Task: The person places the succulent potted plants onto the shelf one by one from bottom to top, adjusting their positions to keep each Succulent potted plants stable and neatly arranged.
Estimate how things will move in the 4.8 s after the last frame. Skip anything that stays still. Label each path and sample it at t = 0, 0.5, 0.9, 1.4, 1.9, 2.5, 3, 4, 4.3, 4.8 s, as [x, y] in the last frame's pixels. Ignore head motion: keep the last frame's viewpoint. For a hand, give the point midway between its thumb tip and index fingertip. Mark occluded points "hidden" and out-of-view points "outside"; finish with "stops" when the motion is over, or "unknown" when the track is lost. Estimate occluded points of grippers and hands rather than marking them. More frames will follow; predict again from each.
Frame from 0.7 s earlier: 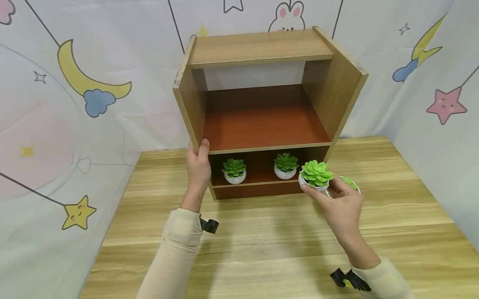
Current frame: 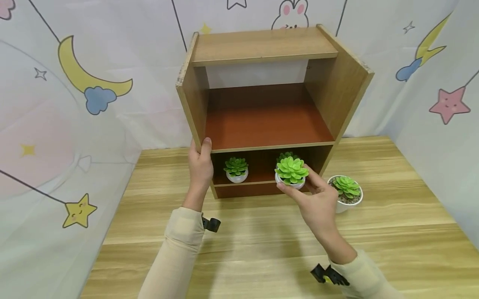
light green succulent in small round white pot: [290, 174] [285, 173] [279, 170] [272, 167] [269, 165] [264, 161] [262, 155] [258, 149] [257, 146] [254, 139]
right hand: [284, 173] [279, 173] [272, 170] [266, 167] [261, 165] [257, 160] [254, 154] [250, 149] [249, 147] [246, 139]

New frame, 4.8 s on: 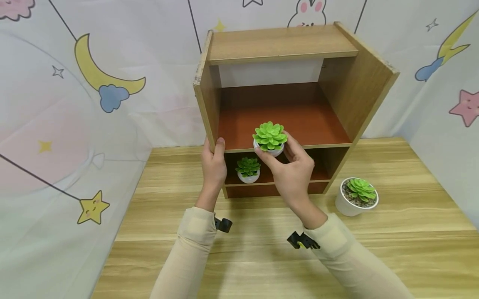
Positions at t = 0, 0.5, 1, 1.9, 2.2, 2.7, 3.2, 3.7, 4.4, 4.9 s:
light green succulent in small round white pot: [269, 140] [265, 134] [259, 128] [252, 125] stops
right hand: [261, 139] [256, 134] [250, 130] [243, 127] [242, 126] [243, 127] [244, 125] [246, 124] [252, 121] [253, 124]

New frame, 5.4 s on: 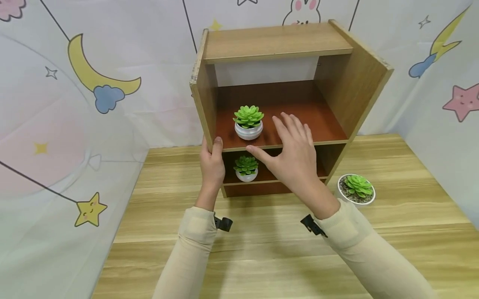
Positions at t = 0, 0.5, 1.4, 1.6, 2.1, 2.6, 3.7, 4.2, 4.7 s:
right hand: [256, 133] [268, 147] [306, 165] [315, 170] [337, 175] [353, 180] [360, 189] [353, 189] [350, 190]

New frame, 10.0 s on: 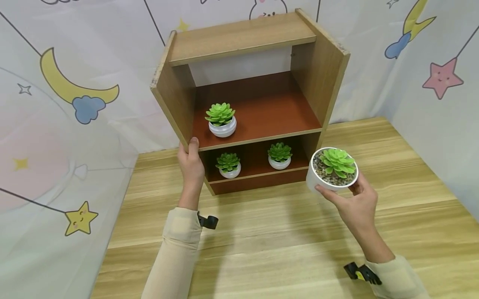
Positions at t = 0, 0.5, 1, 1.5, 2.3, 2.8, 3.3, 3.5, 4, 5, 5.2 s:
succulent in large white pot with pebbles: [333, 170] [333, 170] [333, 170] [328, 171] [327, 167] [323, 163] [321, 158] [319, 158] [319, 155] [312, 148] [312, 148]
right hand: [324, 175] [325, 175] [325, 175] [320, 174] [318, 170] [313, 167] [312, 163] [310, 161] [310, 158] [303, 151] [303, 151]

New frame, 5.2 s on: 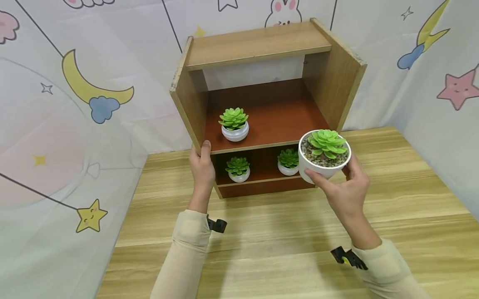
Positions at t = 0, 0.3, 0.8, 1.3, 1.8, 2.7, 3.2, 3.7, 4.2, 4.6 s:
succulent in large white pot with pebbles: [324, 154] [324, 154] [325, 152] [325, 149] [327, 146] [324, 141] [321, 137] [320, 133] [316, 130] [313, 128]
right hand: [315, 157] [314, 156] [315, 154] [317, 151] [317, 148] [314, 143] [311, 138] [310, 136] [305, 131] [301, 130]

